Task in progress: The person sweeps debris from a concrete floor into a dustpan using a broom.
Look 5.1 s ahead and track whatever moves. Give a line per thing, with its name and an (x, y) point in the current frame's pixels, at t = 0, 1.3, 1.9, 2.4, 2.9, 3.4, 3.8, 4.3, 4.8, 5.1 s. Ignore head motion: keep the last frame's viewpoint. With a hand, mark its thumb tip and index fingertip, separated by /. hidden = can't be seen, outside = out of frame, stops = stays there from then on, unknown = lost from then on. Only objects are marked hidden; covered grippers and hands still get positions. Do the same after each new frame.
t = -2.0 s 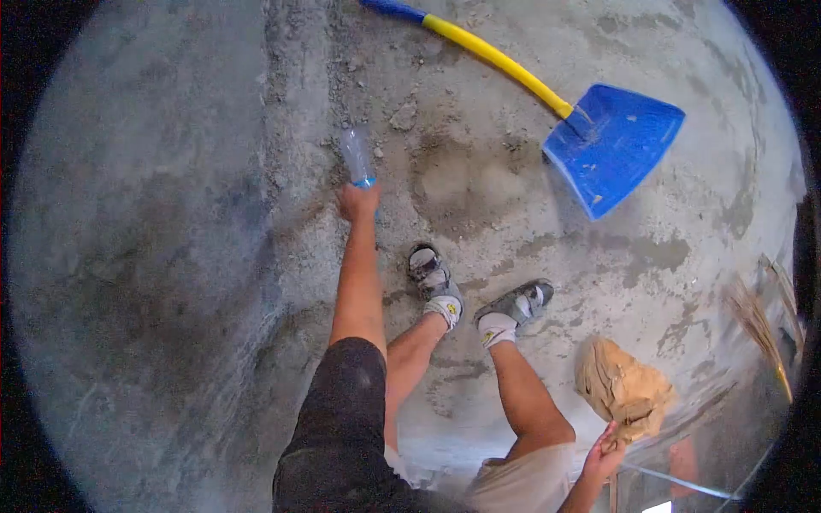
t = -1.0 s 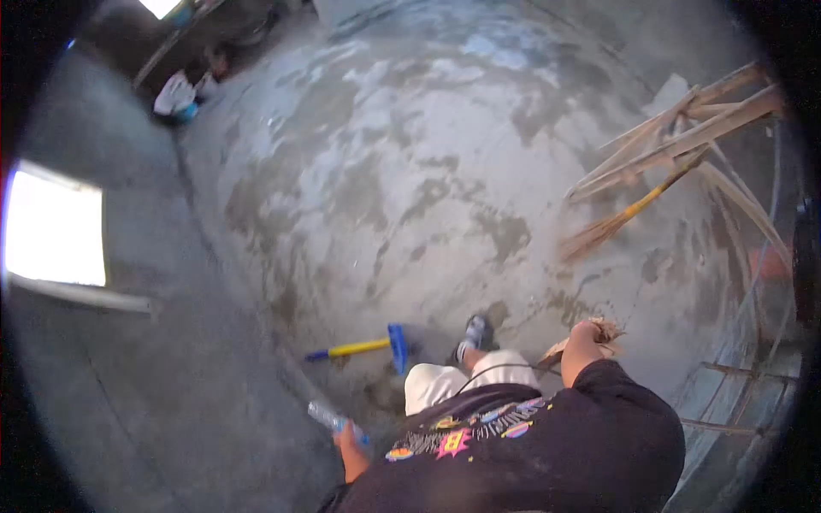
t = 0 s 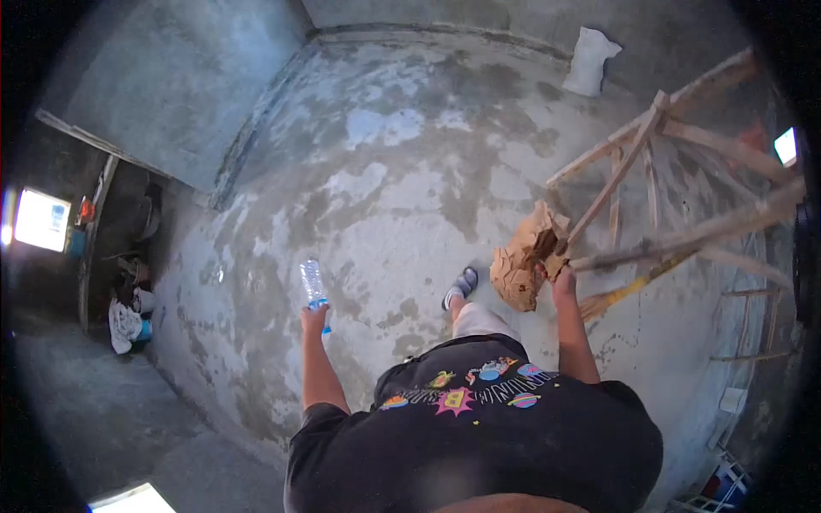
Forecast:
clear plastic bottle with blue label: (314, 290) (477, 47) (520, 38) (557, 18) (560, 28) (583, 40) (597, 31) (604, 37) stops
crumpled brown paper: (530, 256) (623, 61) (636, 11) (640, 10) (626, 13) (621, 17) (618, 25) (626, 36) (624, 37) (620, 32)
left hand: (330, 309)/(319, 312) (476, 54)/(464, 51) (526, 37)/(524, 41) (561, 23)/(555, 25) (570, 34)/(562, 35) (596, 47)/(588, 50) (609, 38)/(601, 40) (613, 42)/(610, 45) stops
right hand: (562, 254)/(552, 250) (633, 70)/(629, 67) (647, 22)/(641, 17) (652, 19)/(646, 14) (643, 23)/(636, 20) (636, 21)/(629, 20) (634, 31)/(628, 31) (644, 43)/(638, 43) (640, 44)/(634, 43) (632, 38)/(627, 36)

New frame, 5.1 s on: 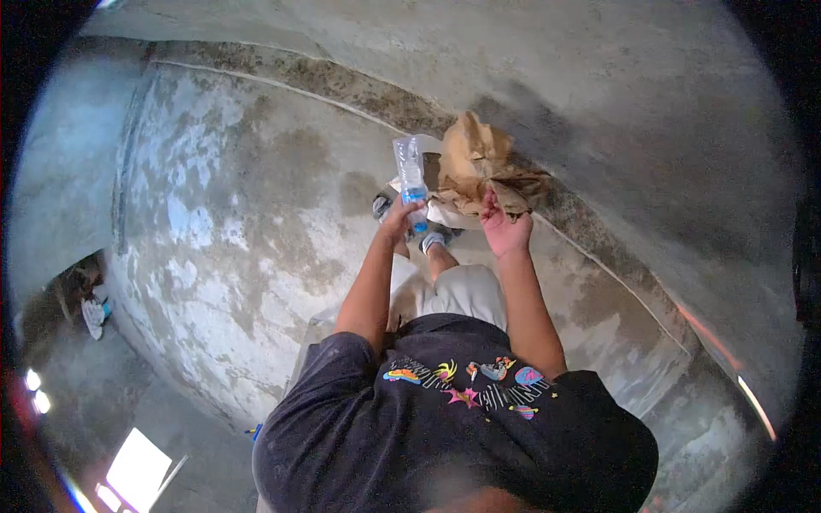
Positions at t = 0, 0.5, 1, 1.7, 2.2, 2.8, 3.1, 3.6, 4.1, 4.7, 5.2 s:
clear plastic bottle with blue label: (410, 176) (405, 175) (415, 188) (402, 167) (397, 164) (392, 162) (396, 156) stops
crumpled brown paper: (482, 167) (458, 191) (472, 181) (426, 181) (428, 174) (438, 181) (428, 169) (437, 179) (445, 173) (439, 160) (438, 172)
white woven sack: (434, 186) (445, 174) (441, 187) (447, 185) (452, 187) (435, 181) (443, 182) (448, 176) (452, 172) (455, 193) (457, 185)
left hand: (421, 205)/(421, 192) (418, 205)/(416, 191) (423, 213)/(421, 204) (406, 195)/(404, 186) (403, 196)/(401, 184) (402, 192)/(400, 180) (403, 186)/(403, 175) stops
right hand: (514, 198)/(496, 188) (481, 219)/(475, 216) (500, 215)/(492, 208) (421, 197)/(422, 193) (438, 188)/(445, 180) (453, 171)/(461, 164) (418, 193)/(413, 176) (440, 195)/(444, 177) (437, 181)/(437, 161) (504, 208)/(507, 214) (454, 191)/(460, 176)

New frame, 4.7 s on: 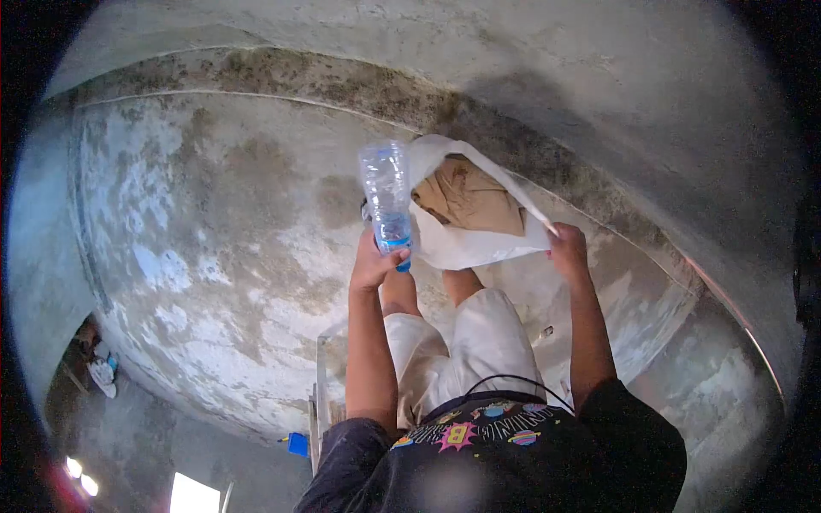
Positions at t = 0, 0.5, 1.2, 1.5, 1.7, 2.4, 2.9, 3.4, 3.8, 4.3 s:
clear plastic bottle with blue label: (387, 199) (394, 198) (367, 206) (383, 198) (376, 199) (418, 200) (427, 181) (422, 194) (438, 185) (432, 198)
crumpled brown paper: (464, 196) (456, 199) (440, 207) hidden hidden hidden hidden (430, 158) stops
white woven sack: (472, 208) (466, 197) (439, 178) (447, 183) (445, 174) (368, 177) (364, 183) (369, 188) (373, 200) (421, 209)
left hand: (407, 250)/(400, 219) (415, 246)/(408, 223) (391, 254)/(389, 212) (394, 255)/(395, 209) (391, 257)/(395, 208) (411, 247)/(395, 214) (430, 227)/(412, 206) (432, 249)/(420, 221) (459, 227)/(425, 214) (405, 234)/(395, 228)
right hand: (542, 232)/(544, 237) (477, 215)/(482, 193) (422, 192)/(418, 172) (412, 197)/(411, 175) unknown

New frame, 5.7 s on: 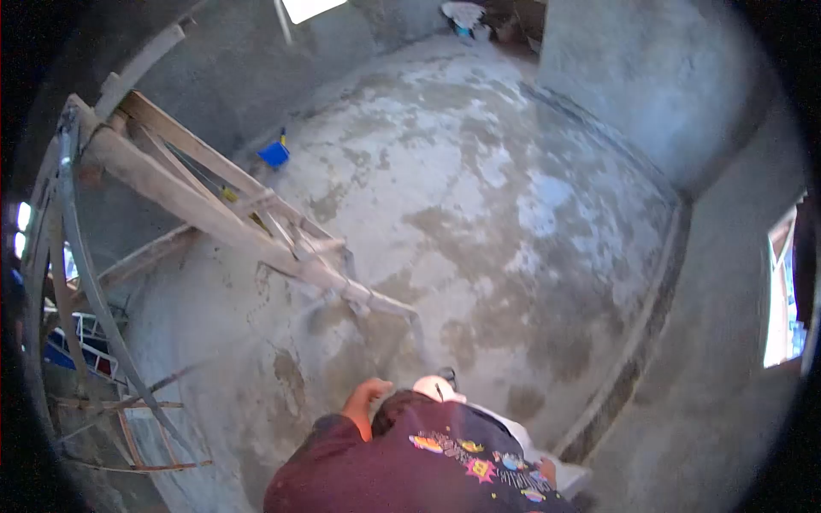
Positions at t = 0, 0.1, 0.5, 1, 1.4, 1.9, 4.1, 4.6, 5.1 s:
left hand: (393, 383)/(386, 389) (402, 358)/(396, 365) (415, 268)/(413, 277) (365, 242)/(364, 251) (308, 165)/(309, 169) (309, 162)/(312, 166) unknown
right hand: (541, 455)/(537, 455) (547, 435)/(543, 436) (558, 342)/(559, 345) (456, 89)/(459, 90) (462, 186)/(465, 192) (376, 64)/(380, 66) unknown

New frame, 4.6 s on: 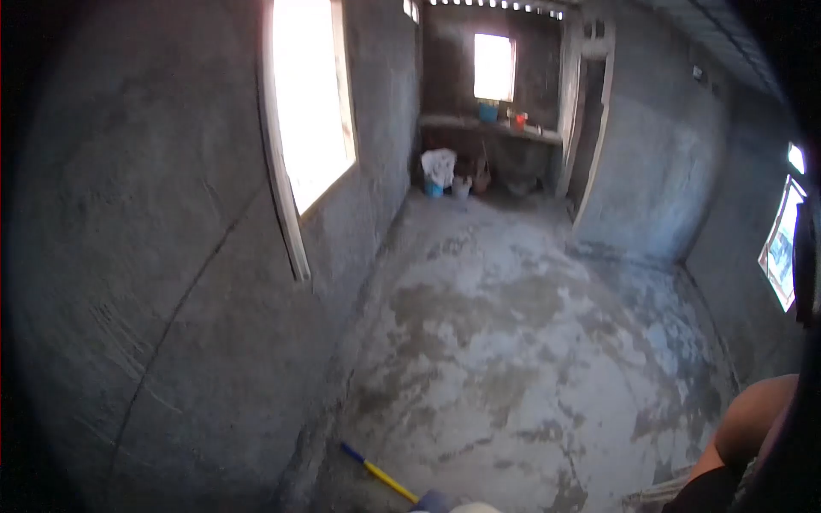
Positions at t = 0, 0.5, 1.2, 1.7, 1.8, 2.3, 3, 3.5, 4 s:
blue dustpan with yellow handle: (423, 501) (423, 501) (423, 510) (421, 485) (426, 474) (443, 485) outside outside outside
straw broom with yellow handle: outside outside outside outside outside outside outside outside (698, 503)

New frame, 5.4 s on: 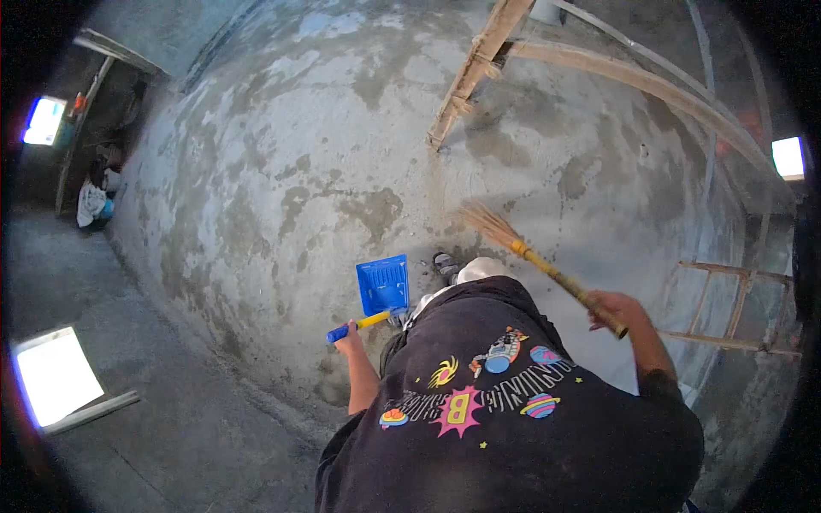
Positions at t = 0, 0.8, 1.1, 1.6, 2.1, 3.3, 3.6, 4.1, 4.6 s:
blue dustpan with yellow handle: (382, 292) (394, 300) (404, 293) (405, 283) (410, 310) (388, 362) (396, 367) (401, 366) (395, 359)
straw broom with yellow handle: (539, 263) (521, 267) (558, 226) (533, 220) (521, 254) (502, 303) (524, 277) (536, 282) (498, 236)
left hand: (349, 320)/(348, 324) (369, 336)/(361, 338) (374, 333)/(366, 335) (382, 350)/(371, 350) (384, 356)/(376, 357) (408, 359)/(398, 363) (405, 377)/(396, 380) (414, 384)/(403, 387) (417, 360)/(403, 362)
right hand: (592, 292)/(588, 304) (547, 314)/(550, 315) (580, 265)/(583, 267) (550, 243)/(550, 220) (554, 294)/(546, 266) (533, 349)/(514, 320) (551, 335)/(539, 302) (556, 331)/(547, 305) (514, 274)/(499, 250)

